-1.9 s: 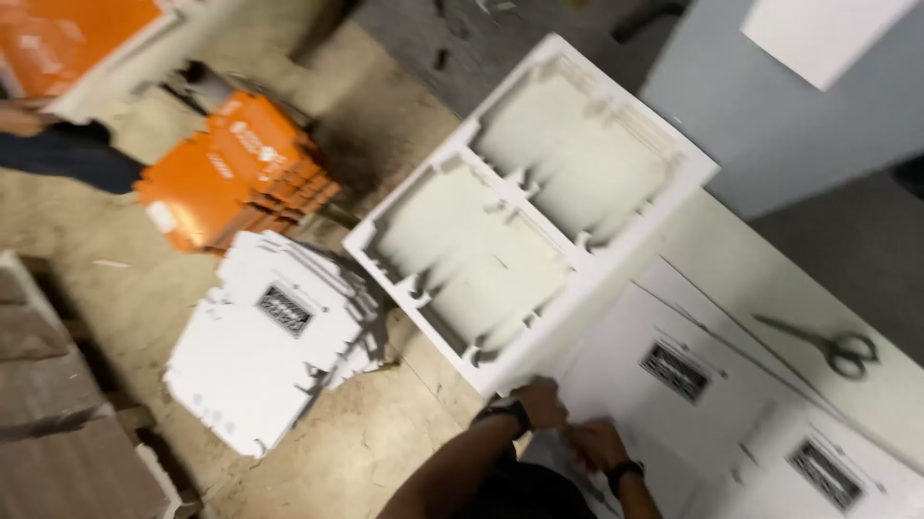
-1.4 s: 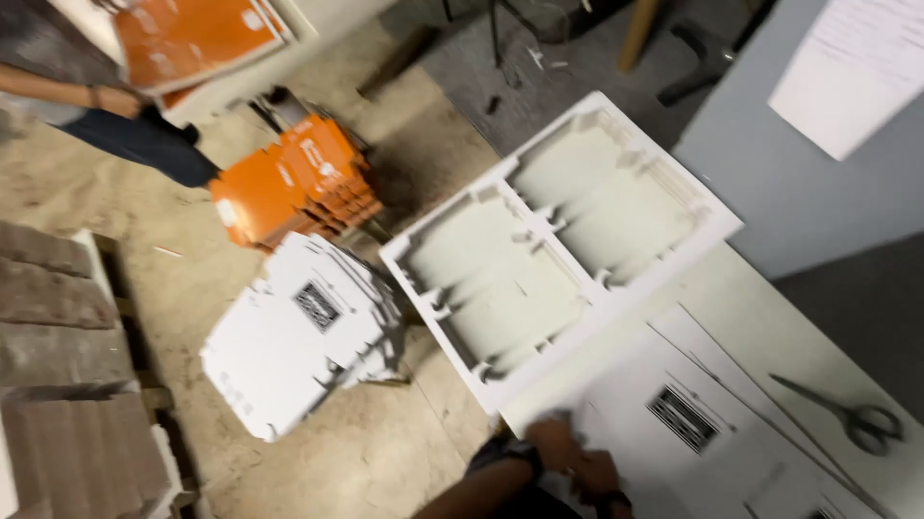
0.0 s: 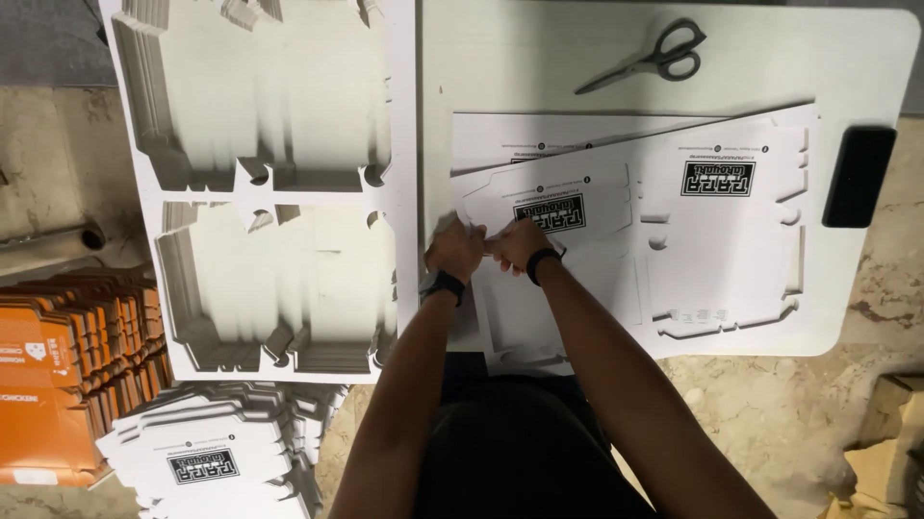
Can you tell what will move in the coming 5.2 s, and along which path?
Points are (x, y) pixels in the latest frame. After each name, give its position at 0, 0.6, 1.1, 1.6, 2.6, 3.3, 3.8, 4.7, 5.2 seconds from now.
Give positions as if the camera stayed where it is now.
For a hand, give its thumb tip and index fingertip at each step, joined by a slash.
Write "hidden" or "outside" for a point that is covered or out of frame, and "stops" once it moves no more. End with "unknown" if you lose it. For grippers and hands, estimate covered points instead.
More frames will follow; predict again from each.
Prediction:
white die-cut cardboard waste frames: (640, 242) (640, 237) (641, 244) (642, 240) (651, 250) (623, 255) (621, 258) (627, 236) (630, 245)
white box blanks with black logo: (559, 259) (559, 259) (558, 259) (559, 261) (566, 266) (544, 266) (542, 270) (542, 264) (532, 265)
left hand: (479, 227)/(470, 242) (487, 207)/(474, 218) (478, 267)/(468, 250) (480, 277)/(470, 274) (505, 287)/(475, 270) (554, 274)/(530, 230) (616, 234)/(553, 186) (621, 182)/(526, 180) (593, 199)/(519, 187)
right hand: (485, 247)/(493, 259) (487, 208)/(492, 249) (491, 273)/(509, 293) (494, 276)/(509, 291) (532, 272)/(534, 290) (615, 246)/(641, 221) (608, 244)/(629, 232) (610, 158)/(622, 149) (609, 201)/(614, 189)

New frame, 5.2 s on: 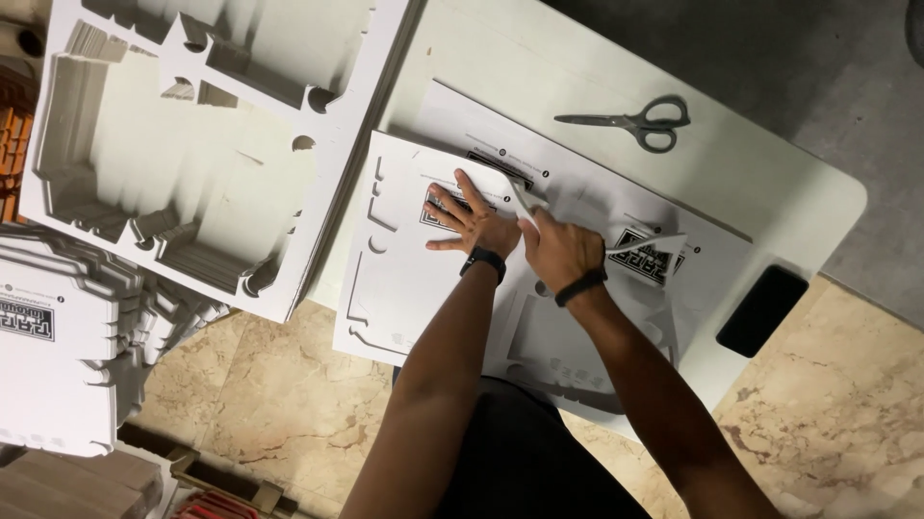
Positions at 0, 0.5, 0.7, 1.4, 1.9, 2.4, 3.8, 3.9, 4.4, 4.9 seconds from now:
white die-cut cardboard waste frames: (525, 274) (510, 284) (506, 282) (523, 279) (524, 278) (523, 278) (528, 282) (532, 271) (521, 275) (524, 296)
left hand: (519, 220)/(455, 175) (520, 219)/(452, 175) (474, 180)/(443, 159) (512, 279)/(467, 211) (509, 282)/(469, 213) (512, 278)/(467, 209) (468, 297)/(463, 247) (431, 320)/(420, 302) (472, 374)/(482, 297) (470, 366)/(480, 294)
right hand: (523, 223)/(535, 216) (505, 242)/(526, 252) (486, 288)/(512, 302) (521, 272)/(537, 262) (520, 268)/(542, 258) (517, 262)/(525, 268) (521, 279)/(540, 268) (524, 275)/(542, 263) (497, 374)/(474, 378) (505, 374)/(470, 378)

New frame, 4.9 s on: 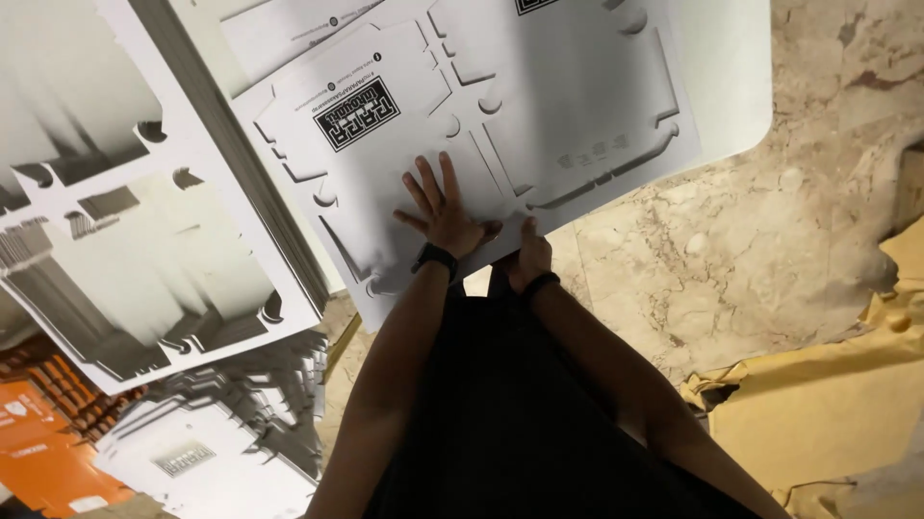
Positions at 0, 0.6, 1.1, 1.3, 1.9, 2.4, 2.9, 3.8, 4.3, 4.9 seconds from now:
white die-cut cardboard waste frames: (469, 115) (477, 115) (473, 119) (474, 117) (485, 109) (481, 110) (452, 133) (462, 107) (440, 112) (417, 46)
white box blanks with black logo: (387, 166) (389, 168) (386, 168) (385, 168) (386, 154) (385, 162) (352, 206) (240, 433) outside outside
left hand: (496, 224)/(441, 155) (496, 227)/(442, 155) (499, 221)/(439, 155) (498, 225)/(440, 158) (481, 218)/(451, 162) (378, 285)/(383, 287) (335, 325)/(351, 297) (344, 364)/(380, 365) outside outside
right hand: (510, 195)/(501, 231) (531, 208)/(514, 230) (513, 213)/(517, 226) (501, 222)/(519, 237) (526, 209)/(522, 222) (495, 250)/(503, 237) (444, 265)/(434, 241) (527, 150)/(545, 164) (562, 110)/(560, 128) outside

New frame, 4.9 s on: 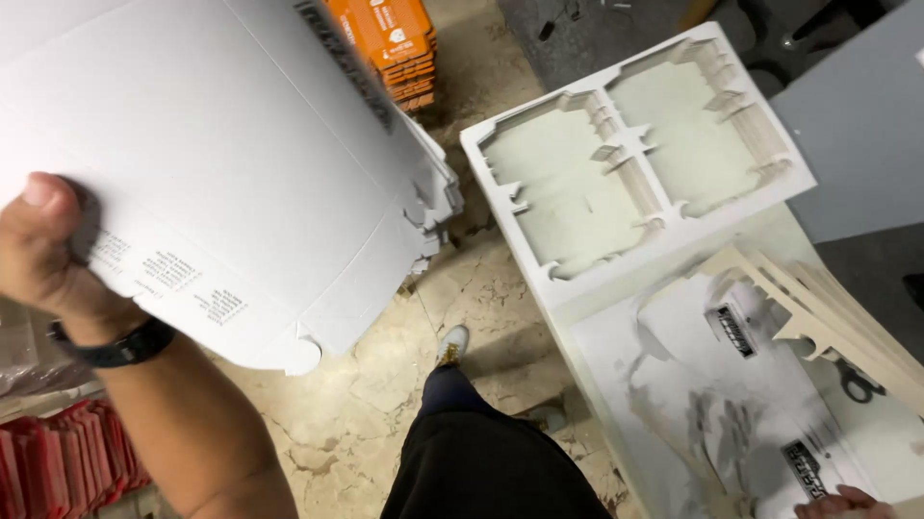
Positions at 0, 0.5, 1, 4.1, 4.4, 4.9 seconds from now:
white die-cut cardboard waste frames: (758, 382) (742, 400) (695, 387) outside (705, 434) (711, 438)
white box blanks with black logo: (217, 166) (336, 205) (345, 192) stops
left hand: (50, 186)/(68, 201) (268, 236)/(264, 264) (642, 395)/(658, 399) (705, 327)/(737, 317) (552, 379)/(576, 369) (552, 385)/(579, 373)
right hand: (890, 481)/(860, 485) (832, 490)/(813, 510) (735, 471)/(739, 470) outside outside outside

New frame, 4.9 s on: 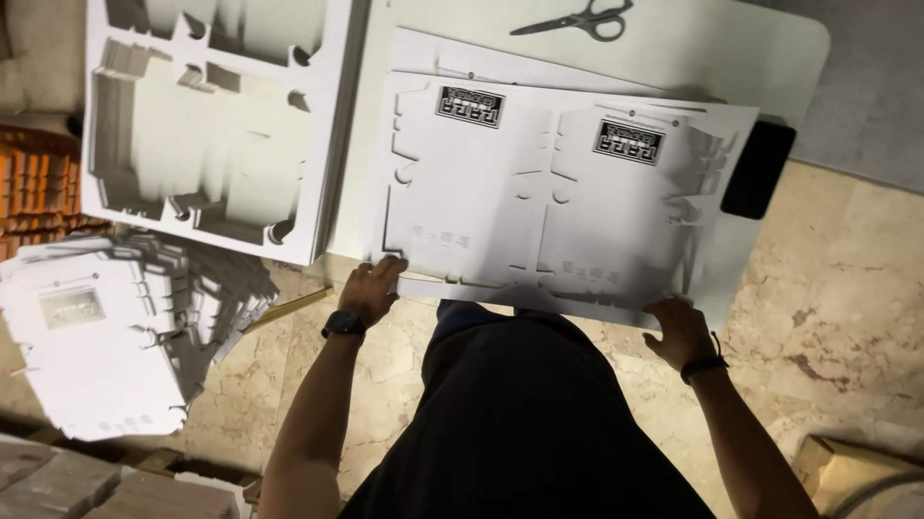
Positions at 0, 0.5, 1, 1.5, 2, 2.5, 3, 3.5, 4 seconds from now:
white die-cut cardboard waste frames: (546, 199) (546, 192) (545, 195) (544, 194) (542, 198) (547, 197) (555, 192) (559, 192) (560, 185)
left hand: (393, 298)/(403, 268) (397, 209)/(401, 173) (396, 200)/(397, 160) (394, 203)/(392, 166) (400, 188)/(399, 162) (379, 202)/(382, 168) (389, 213)/(396, 170) (391, 218)/(402, 177) (398, 220)/(410, 181)
right hand: (645, 335)/(643, 307) (650, 328)/(644, 309) (649, 329)/(644, 309) (651, 326)/(646, 307) (649, 327)/(643, 303) (686, 235)/(691, 189) (692, 217)/(704, 180) (707, 206)/(717, 168) (718, 191)/(743, 141)

